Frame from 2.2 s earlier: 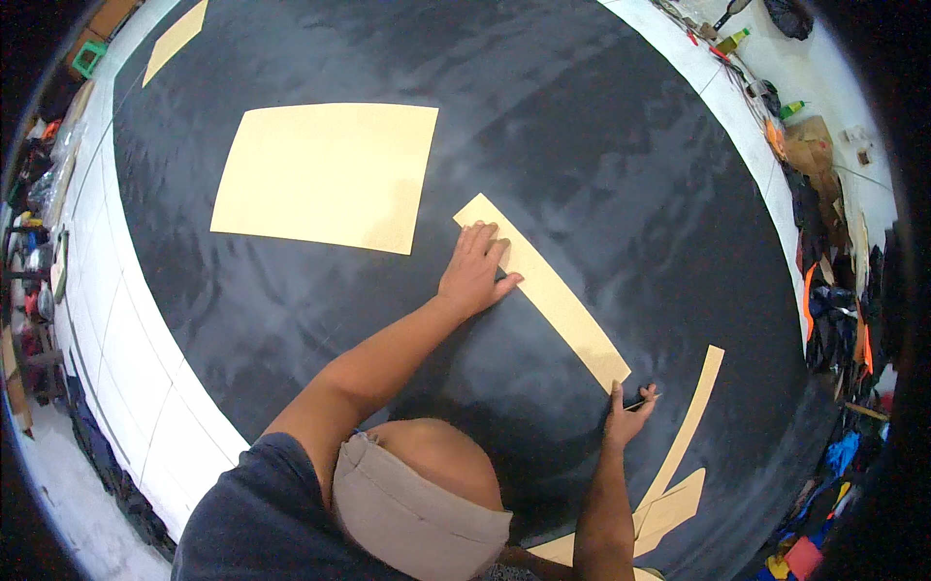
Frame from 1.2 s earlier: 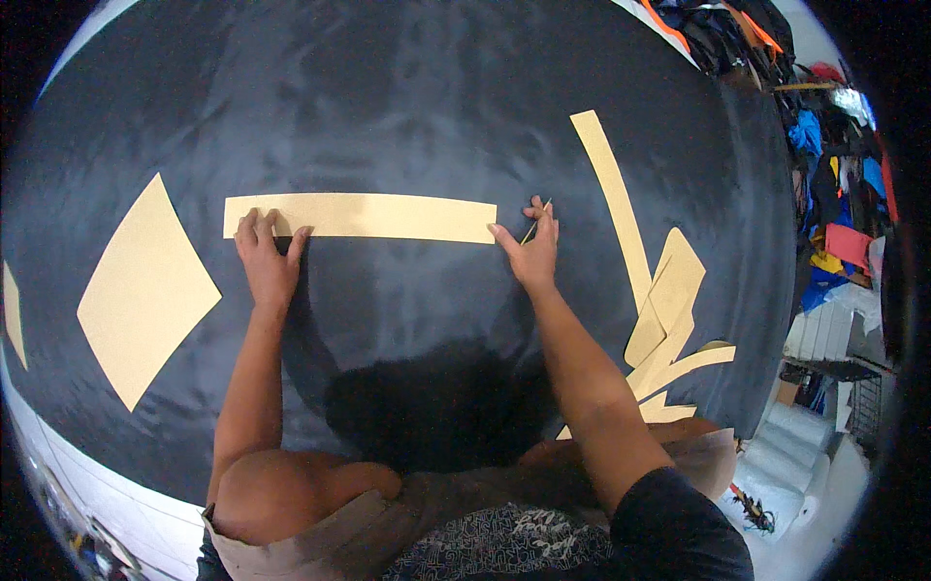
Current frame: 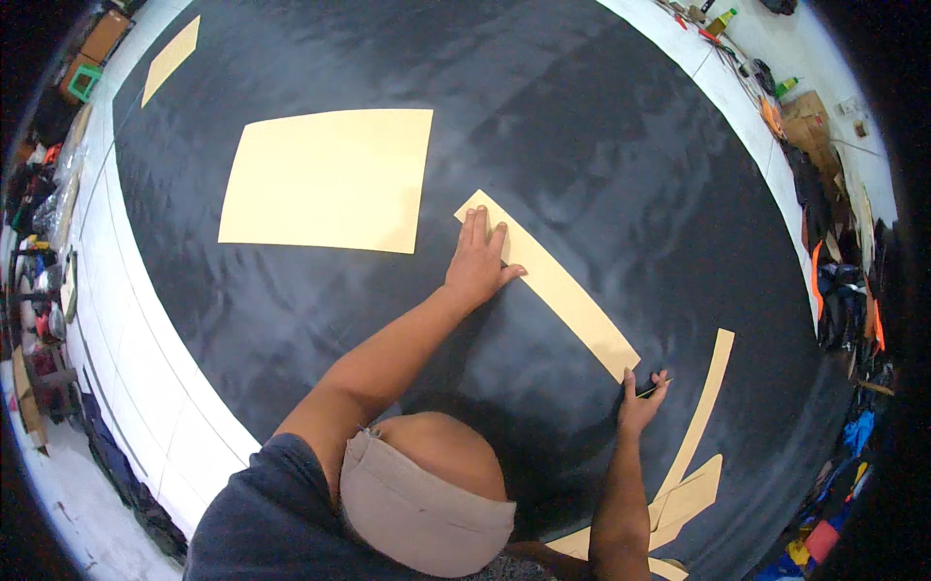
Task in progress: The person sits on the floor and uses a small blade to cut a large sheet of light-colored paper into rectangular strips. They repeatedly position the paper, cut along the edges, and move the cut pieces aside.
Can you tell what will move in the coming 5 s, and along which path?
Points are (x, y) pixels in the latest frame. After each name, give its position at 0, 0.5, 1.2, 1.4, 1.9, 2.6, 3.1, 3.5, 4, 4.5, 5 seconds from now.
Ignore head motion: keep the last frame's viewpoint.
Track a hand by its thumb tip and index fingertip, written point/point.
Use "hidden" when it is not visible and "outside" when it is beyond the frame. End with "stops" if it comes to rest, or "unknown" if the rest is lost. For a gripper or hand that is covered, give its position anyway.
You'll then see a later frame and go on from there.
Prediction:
wide rectangular cream paper strip: (554, 285) (557, 286) (552, 281) (576, 299) (573, 293) (580, 303) (561, 294) (546, 287) (545, 289) (555, 295) (547, 287)
thin stick-like blade tool: (652, 388) (655, 389) (602, 258) (518, 199) (495, 196) (524, 229) (564, 271) (610, 325) (626, 351) stops
right hand: (629, 372)/(663, 371) (631, 374)/(656, 376) (583, 248)/(575, 244) (509, 194)/(508, 187) (491, 193)/(488, 189) (521, 234)/(518, 226) (565, 276)/(563, 269) (607, 323)/(607, 319) (626, 346)/(624, 344) stops

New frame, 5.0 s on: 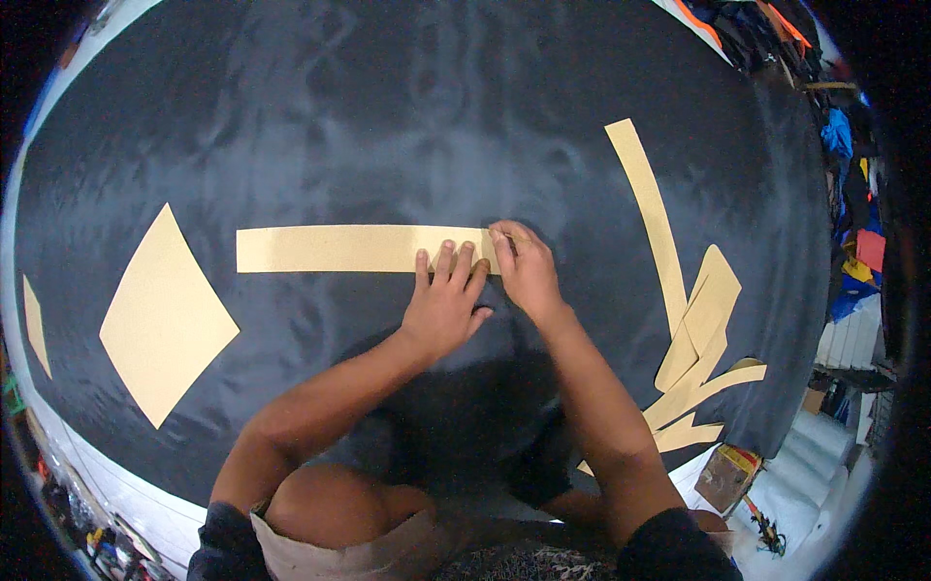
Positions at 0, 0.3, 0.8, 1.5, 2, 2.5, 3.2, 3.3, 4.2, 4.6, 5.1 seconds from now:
wide rectangular cream paper strip: (370, 247) (375, 247) (381, 247) (384, 244) (383, 245) (382, 245) (383, 245) (382, 245) (379, 345) (368, 338) (373, 320)
thin stick-like blade tool: (506, 237) (498, 232) (535, 238) (542, 239) (531, 252) (534, 270) (535, 234) (534, 235) (520, 300) (442, 332) (463, 321)
left hand: (486, 311)/(481, 261) (496, 314)/(486, 257) (506, 313)/(499, 256) (502, 305)/(504, 251) (499, 304)/(506, 250) (496, 304)/(505, 249) (497, 304)/(505, 249) (496, 305)/(505, 249) (471, 391)/(464, 346) (380, 367)/(372, 355) (310, 324)/(295, 311)
right hand: (498, 235)/(494, 228) (492, 231)/(489, 226) (526, 234)/(521, 229) (538, 236)/(534, 230) (529, 258)/(529, 247) (530, 272)/(529, 264) (533, 235)/(533, 228) (531, 236)/(532, 229) (510, 299)/(505, 288) (428, 348)/(426, 329) (448, 337)/(447, 314)

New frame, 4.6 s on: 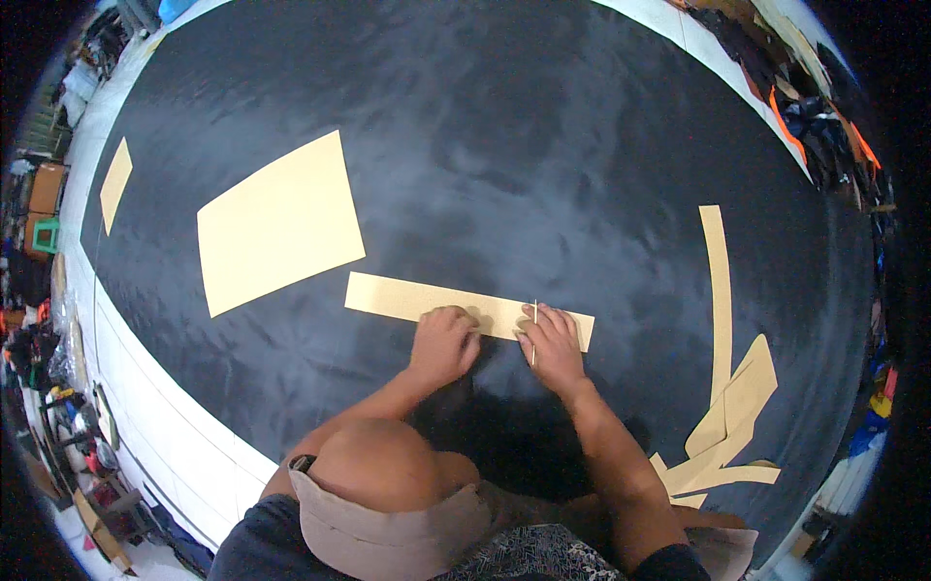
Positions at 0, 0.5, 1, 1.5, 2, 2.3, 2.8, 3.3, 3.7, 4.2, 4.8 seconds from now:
wide rectangular cream paper strip: (473, 311) (483, 297) (522, 244) (508, 227) (505, 230) (504, 230) (507, 231) (508, 235) (509, 235) (509, 235) (498, 229)
thin stick-like blade tool: (535, 328) (553, 326) (590, 293) (578, 276) (576, 281) (572, 280) (575, 280) (573, 280) (563, 284) (565, 283) (527, 239)
left hand: (474, 338)/(472, 325) (428, 279)/(420, 264) (459, 244)/(452, 227) (413, 193)/(391, 179) (410, 198)/(387, 180) (408, 198)/(385, 182) (409, 198)/(387, 183) (403, 199)/(386, 184) (394, 198)/(372, 184) (395, 197)/(373, 183) (407, 201)/(384, 183)
right hand: (519, 338)/(523, 322) (536, 337)/(543, 316) (581, 294)/(583, 276) (569, 277)/(570, 257) (568, 280)/(568, 261) (563, 279)/(564, 262) (565, 278)/(566, 260) (562, 282)/(565, 263) (552, 282)/(555, 265) (553, 282)/(558, 264) (518, 235)/(513, 222)

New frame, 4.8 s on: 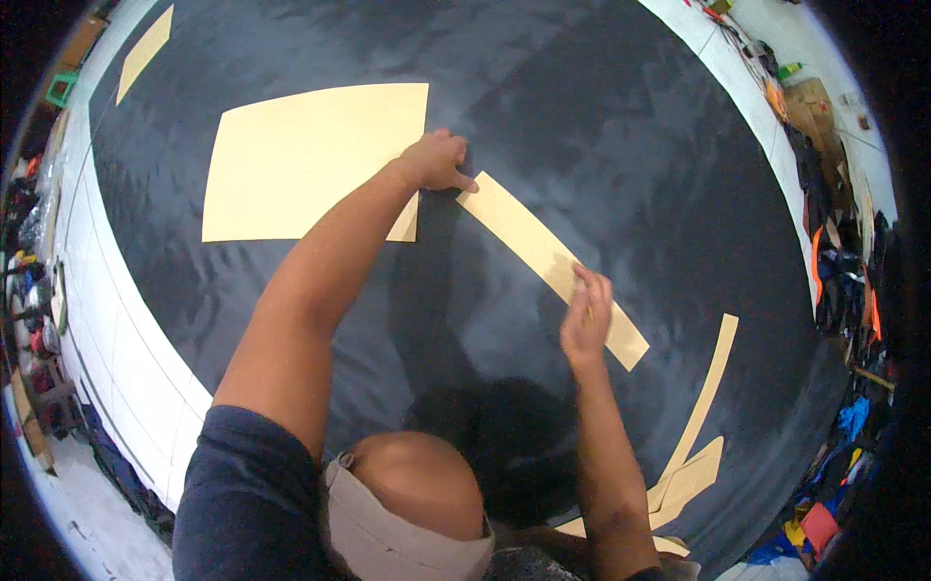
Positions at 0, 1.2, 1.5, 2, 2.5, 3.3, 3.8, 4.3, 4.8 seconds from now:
wide rectangular cream paper strip: (553, 261) (570, 270) (578, 275) (548, 260) (624, 293) (654, 335) (689, 294) (617, 250) (617, 250)
large cream paper sheet: (316, 164) (316, 164) (316, 164) (316, 164) (316, 164) (332, 170) (513, 208) (507, 209) (497, 204)
thin stick-like blade tool: (585, 290) (481, 207) (512, 240) (562, 278) (624, 353) (658, 383) (734, 317) (677, 287) (717, 454)
left hand: (472, 192)/(453, 162) (474, 194)/(459, 162) (476, 194)/(460, 163) (468, 193)/(453, 160) (450, 199)/(434, 178) (392, 260)/(381, 227) (524, 330)/(535, 291) (514, 330)/(524, 293) (513, 330)/(521, 291)
right hand: (579, 284)/(576, 267) (475, 210)/(473, 202) (501, 237)/(500, 229) (550, 277)/(551, 266) (613, 356)/(626, 336) (639, 370)/(659, 373) (712, 310)/(721, 300) (655, 304)/(662, 292) (714, 448)/(722, 444)

